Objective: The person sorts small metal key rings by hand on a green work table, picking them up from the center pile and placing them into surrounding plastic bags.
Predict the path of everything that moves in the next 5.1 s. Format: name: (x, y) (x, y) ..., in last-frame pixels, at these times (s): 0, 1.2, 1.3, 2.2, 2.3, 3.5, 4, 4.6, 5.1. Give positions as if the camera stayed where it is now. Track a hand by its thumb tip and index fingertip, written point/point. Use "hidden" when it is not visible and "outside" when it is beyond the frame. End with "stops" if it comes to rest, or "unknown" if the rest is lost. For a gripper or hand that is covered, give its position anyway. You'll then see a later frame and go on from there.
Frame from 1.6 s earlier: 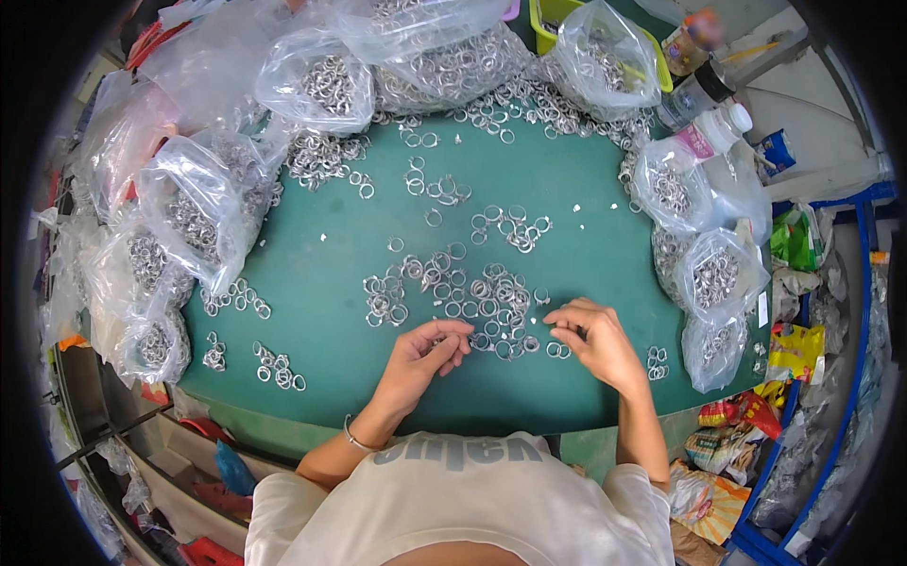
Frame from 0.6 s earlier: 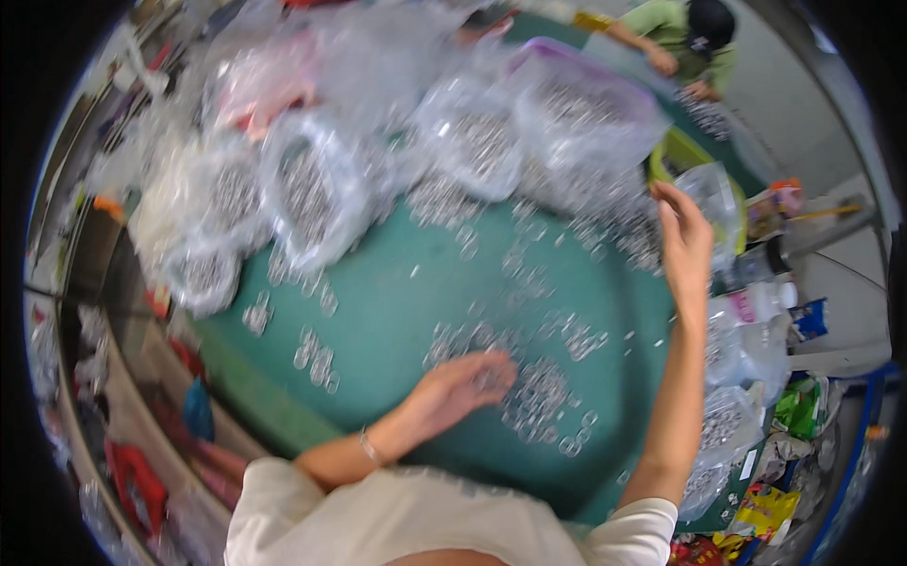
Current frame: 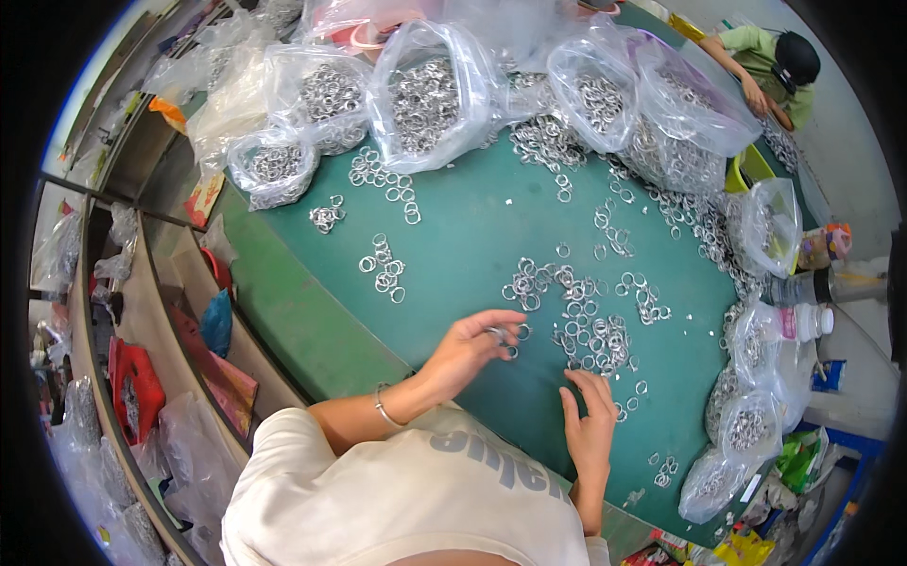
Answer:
handful of metal key rings: (383, 267) (383, 267) (383, 267) (383, 267) (383, 267) (383, 267) (383, 267) (378, 305) (355, 326)
small clear plastic bag of rings: (272, 167) (272, 167) (272, 167) (272, 167) (272, 167) (272, 167) (293, 166) (270, 169) (270, 169)
left hand: (498, 341)/(523, 319) (540, 308)/(554, 273) (547, 330)/(563, 295) (601, 255)/(619, 240) (598, 265)/(617, 252) (268, 200)/(273, 199) (253, 174)/(249, 165) (349, 315)/(325, 291) (349, 319)/(335, 297)
right hand: (564, 394)/(571, 375) (736, 403)/(753, 395) (665, 370)/(688, 345) (638, 275)/(642, 258) (644, 275)/(647, 260) (599, 346)/(597, 335) (554, 366)/(562, 340) (380, 329)/(378, 283) (355, 318)/(346, 311)

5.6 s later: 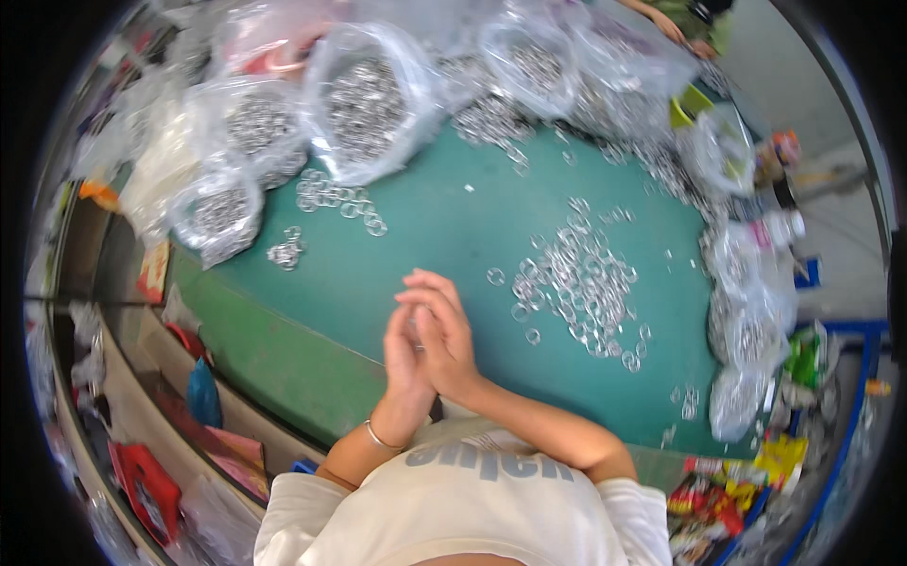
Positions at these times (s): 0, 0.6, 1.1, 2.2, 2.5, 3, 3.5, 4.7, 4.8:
handful of metal key rings: (417, 337) (229, 196) hidden hidden hidden hidden hidden hidden hidden
small clear plastic bag of rings: (218, 214) (218, 214) (234, 205) (224, 206) stops
left hand: (409, 301)/(428, 293) (210, 183)/(221, 172) (194, 195)/(198, 185) (537, 243)/(549, 231) (513, 238)/(532, 209) (537, 246)/(543, 231) (519, 248)/(546, 229) (593, 356)/(621, 354) (586, 336)/(614, 331)
right hand: (423, 312)/(407, 303) (529, 337)/(520, 335) (549, 332)/(543, 328) (626, 295)/(634, 275) (598, 304)/(598, 290) (605, 285)/(608, 278) (602, 271)/(604, 265) (629, 374)/(641, 367) (631, 373)/(639, 372)

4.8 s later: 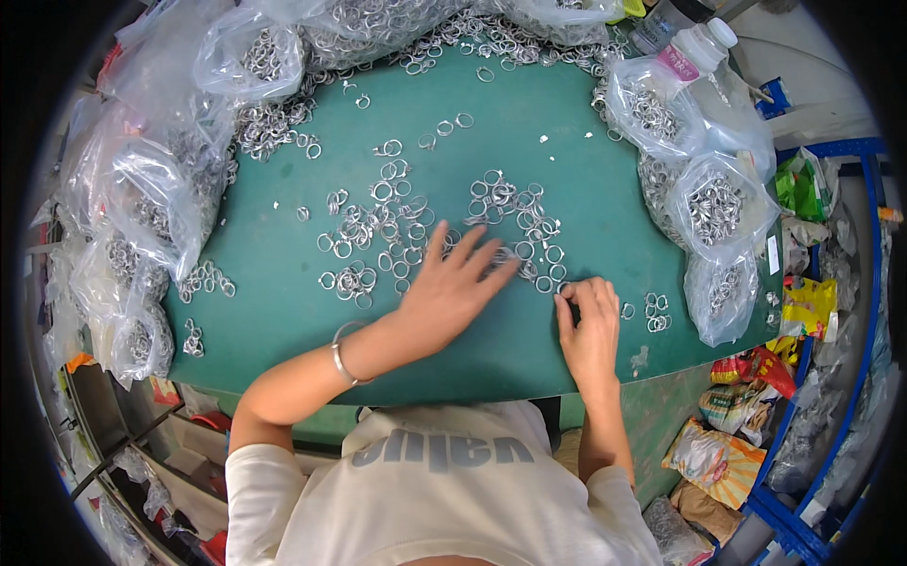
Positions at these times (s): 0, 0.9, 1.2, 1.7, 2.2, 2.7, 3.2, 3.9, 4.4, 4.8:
interlocked silver rings: hidden hidden hidden (570, 212) (521, 227) (507, 235) (502, 245) (504, 286) hidden hidden
left hand: (472, 286)/(505, 265) (509, 297)/(532, 271) (488, 279)/(503, 236) (439, 243)/(450, 219) (489, 233)/(499, 215) (490, 247)/(493, 226) (484, 236)/(492, 232) (488, 272)/(498, 268) (421, 246)/(430, 227) (437, 295)/(441, 270)
right hand: (561, 299)/(569, 295) (629, 297)/(638, 282) (508, 254)/(511, 213) (574, 217)/(579, 201) (530, 227)/(525, 226) (522, 236)/(516, 234) (512, 236)/(505, 246) (501, 285)/(514, 286) (459, 312)/(460, 289) (466, 312)/(470, 295)

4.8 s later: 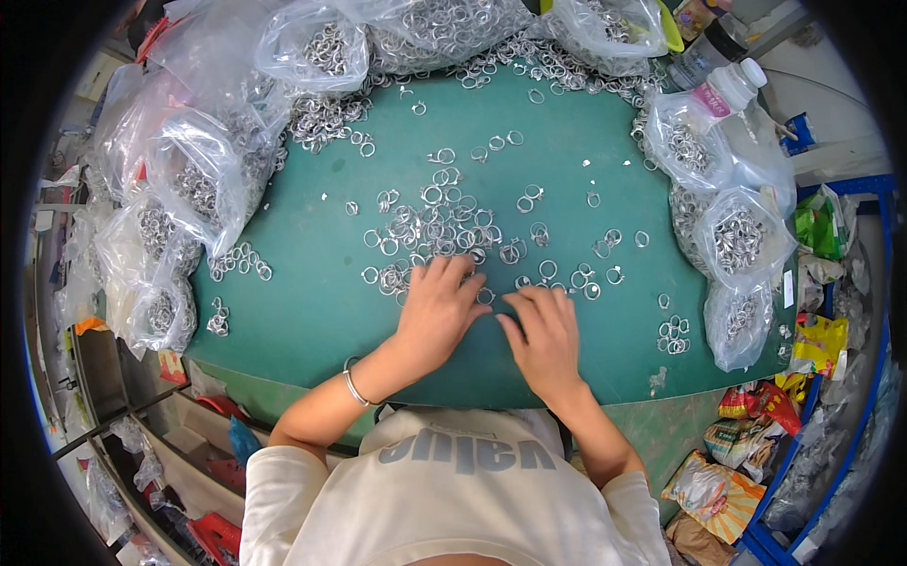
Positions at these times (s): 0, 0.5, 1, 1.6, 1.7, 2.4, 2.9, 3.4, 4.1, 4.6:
left hand: (475, 301)/(482, 278) (501, 333)/(518, 304) (515, 296)/(525, 279) (500, 292)/(510, 279) (498, 295)/(508, 284) (486, 306)/(488, 270) (438, 313)/(458, 298) (441, 264)/(454, 225) (367, 314)/(362, 300) (393, 298)/(382, 262)
right hand: (501, 320)/(507, 303) (536, 336)/(538, 324) (622, 308)/(630, 291) (573, 301)/(580, 279) (549, 306)/(552, 284) (547, 289)/(538, 276) (545, 211)/(547, 195) (547, 182)/(550, 181) (461, 326)/(457, 288) (431, 309)/(429, 277)

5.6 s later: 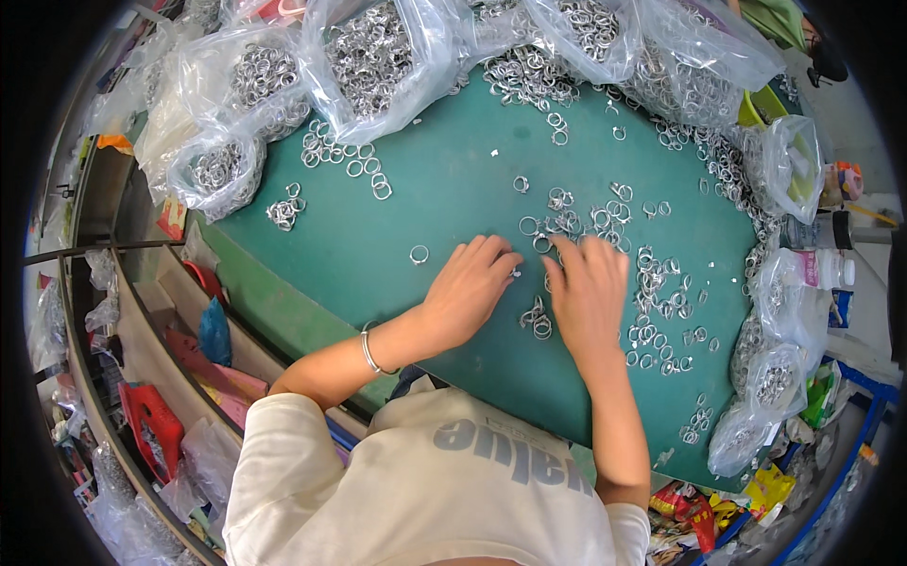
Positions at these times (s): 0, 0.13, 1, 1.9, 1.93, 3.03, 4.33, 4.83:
tangled clump of silver rings: hidden hidden hidden hidden hidden (567, 213) (561, 326) (564, 328)
left hand: (502, 279)/(520, 252) (501, 277)/(518, 250) (523, 318)/(547, 298) (498, 329)/(516, 309) (503, 325)/(523, 316) (512, 200)/(514, 184) (544, 336)/(554, 313) (555, 322)/(551, 325)
right hand: (554, 257)/(561, 235) (549, 252)/(554, 236) (588, 330)/(568, 327) (534, 350)/(552, 329) (527, 351)/(543, 328) (565, 219)/(572, 201) (574, 326)/(553, 318) (567, 329)/(569, 327)

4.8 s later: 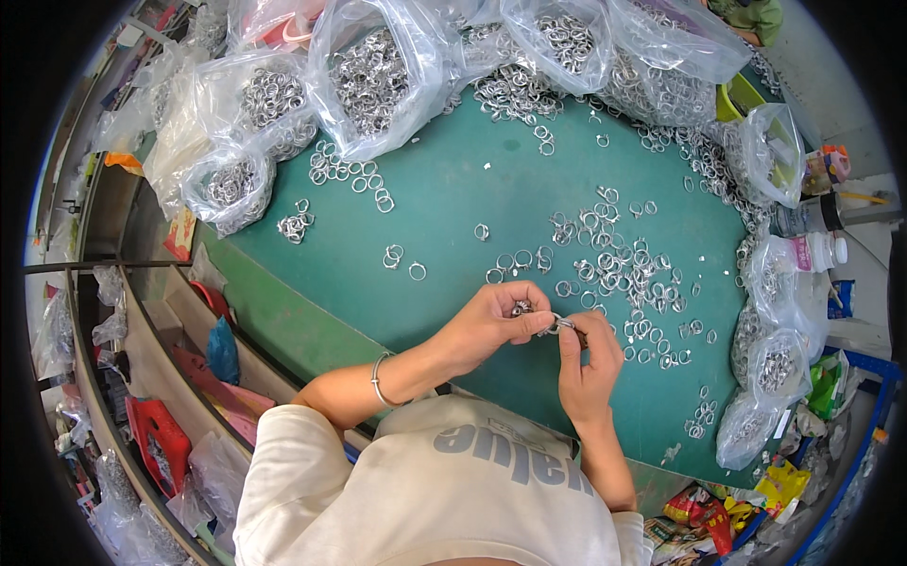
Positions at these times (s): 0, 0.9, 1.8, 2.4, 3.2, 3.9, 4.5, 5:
left hand: (549, 317)/(545, 321) (555, 339)/(557, 326) (547, 339)/(552, 330) (532, 298)/(533, 278) (586, 395)/(619, 376) (584, 386)/(603, 364) (634, 398)/(650, 384) (634, 374)/(639, 390)
right hand: (561, 323)/(563, 323) (567, 325)/(570, 338) (566, 321)/(573, 350) (577, 325)/(571, 329) (601, 383)/(601, 365) (660, 421)/(673, 407) (648, 404)/(661, 394) (640, 414)/(657, 388)

